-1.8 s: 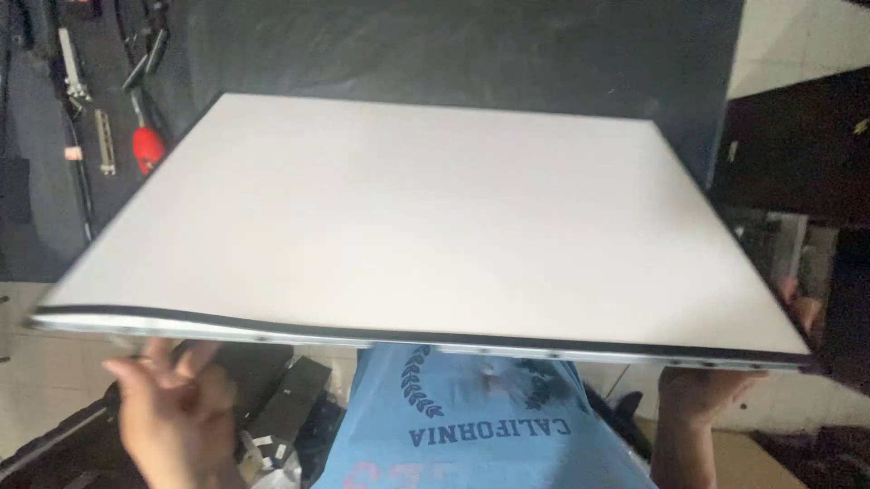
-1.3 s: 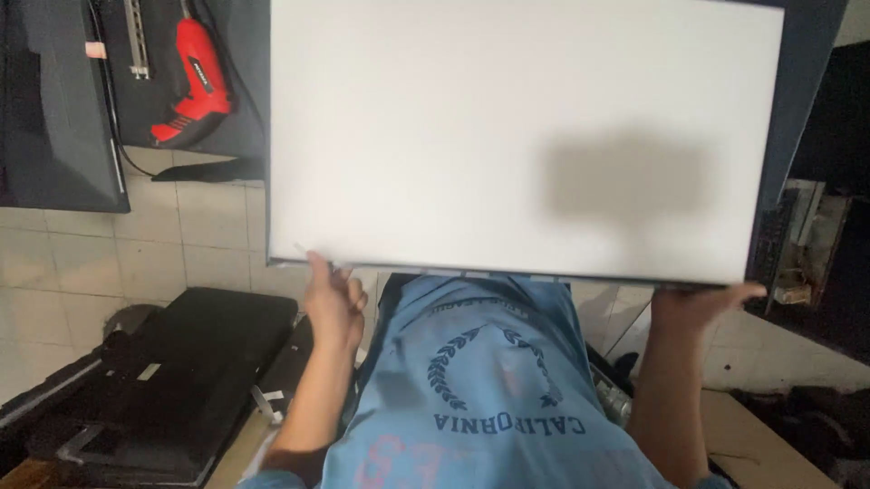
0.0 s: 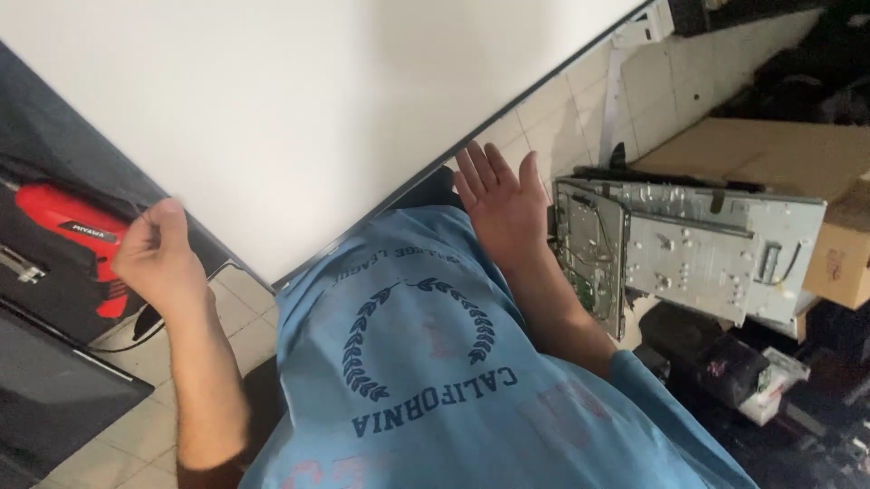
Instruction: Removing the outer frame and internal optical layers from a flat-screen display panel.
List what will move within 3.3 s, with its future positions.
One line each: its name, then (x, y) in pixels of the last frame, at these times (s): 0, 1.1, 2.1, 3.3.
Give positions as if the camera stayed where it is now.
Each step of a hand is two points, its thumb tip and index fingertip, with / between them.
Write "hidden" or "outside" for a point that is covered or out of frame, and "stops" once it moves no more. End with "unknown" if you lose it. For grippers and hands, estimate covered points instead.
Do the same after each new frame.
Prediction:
white flat diffuser panel with black edge: (306, 48) (304, 53) (418, 124) (501, 192)
left hand: (168, 206)/(175, 212) (158, 201)/(184, 224) (211, 285)/(236, 313) (389, 382)/(392, 380)
right hand: (537, 156)/(485, 147) (482, 134)/(474, 135) (524, 184)/(521, 161) (681, 173)/(678, 168)

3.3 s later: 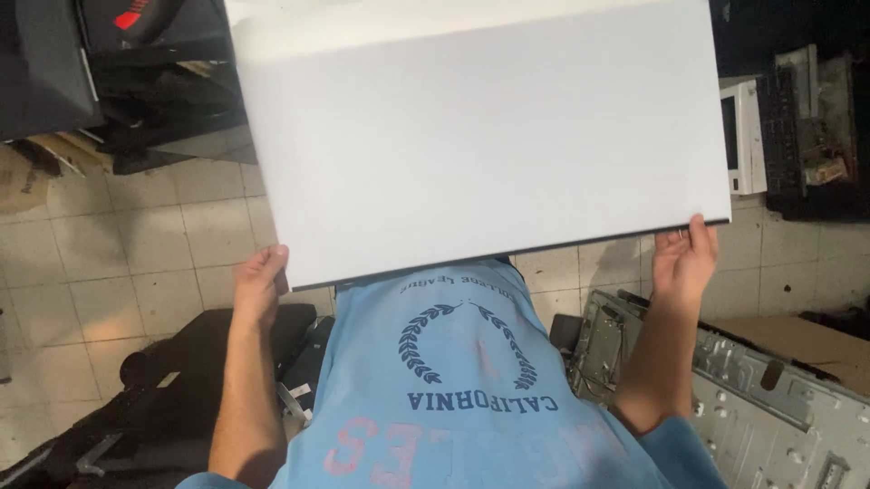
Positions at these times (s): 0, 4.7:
left hand: (285, 249)/(290, 254) outside
right hand: (699, 221)/(697, 216) outside

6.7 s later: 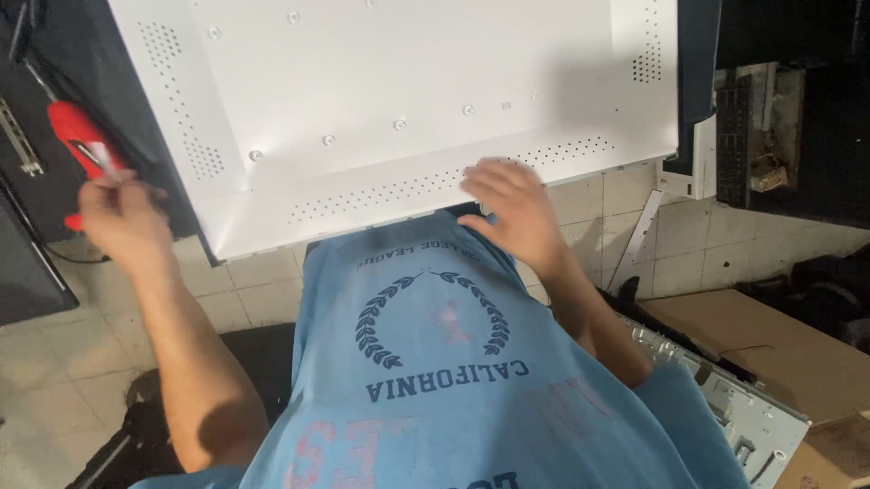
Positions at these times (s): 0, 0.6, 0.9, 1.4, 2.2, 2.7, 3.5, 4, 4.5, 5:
white perforated reflector sheet: (408, 68) (370, 75) (375, 70) (412, 62) (400, 67) (352, 75) (351, 77) (335, 68) (335, 68) (332, 78)
grey metal display chassis with LED strips: (408, 75) (369, 81) (372, 76) (411, 67) (358, 85) stops
thin metal pry tool: (109, 166) (153, 185) (146, 214) (170, 217) (153, 216) (156, 211) (164, 206) (142, 179) (157, 236) (175, 188)
left hand: (132, 181)/(130, 181) (176, 190)/(172, 186) (170, 215)/(179, 214) (187, 208)/(187, 215) (186, 217)/(193, 215) (182, 215)/(191, 215) (182, 215)/(186, 212) (152, 158)/(148, 159) (172, 233)/(194, 248) (182, 196)/(192, 219)
right hand: (460, 216)/(464, 184) (441, 206)/(441, 189) (439, 202)/(441, 187) (441, 202)/(437, 178) (231, 195)/(234, 181) (202, 206)/(212, 202) (214, 124)/(207, 136) (241, 262)/(209, 172) (207, 228)/(197, 190) (233, 247)/(206, 160)

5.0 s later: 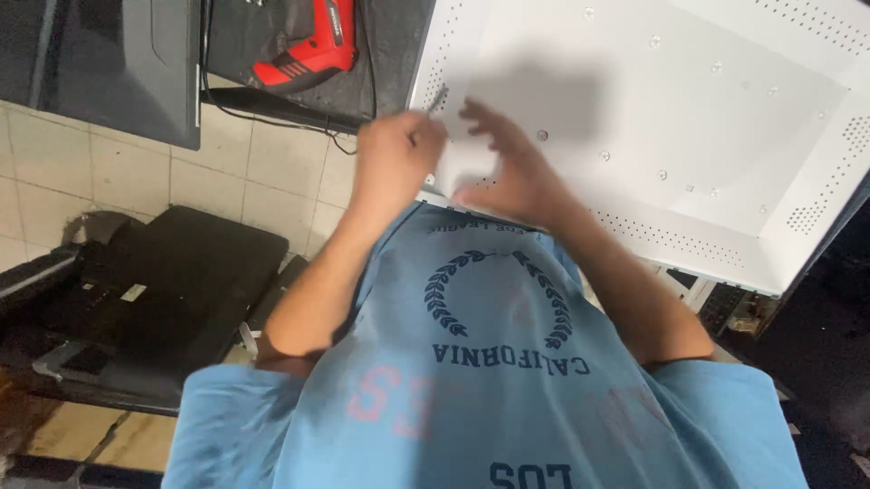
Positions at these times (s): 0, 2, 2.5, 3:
white perforated reflector sheet: (650, 109) hidden hidden (727, 116)
thin metal pry tool: (430, 113) (400, 127) (393, 128) (542, 111)
left hand: (434, 124)/(421, 147) (409, 134)/(405, 109) (397, 136)/(393, 116) (521, 92)/(529, 88)

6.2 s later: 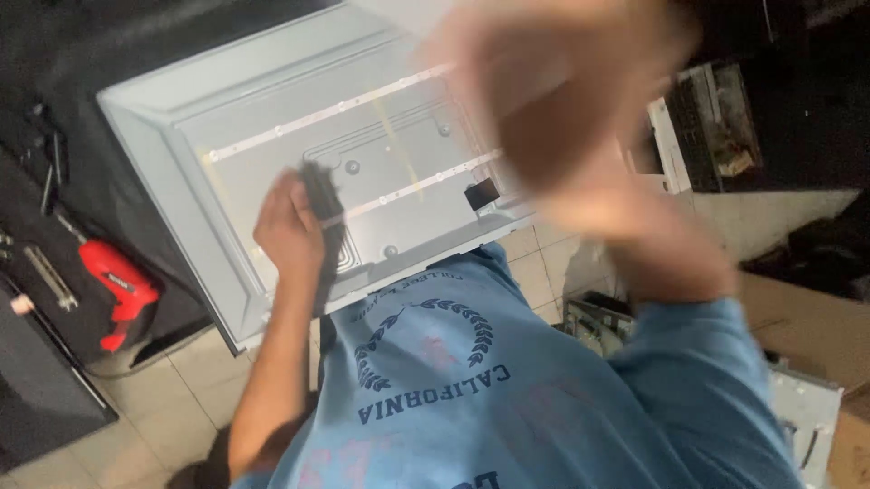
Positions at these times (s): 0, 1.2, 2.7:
left hand: (297, 193)/(297, 176) (417, 233)/(414, 220) (546, 119)/(534, 128)

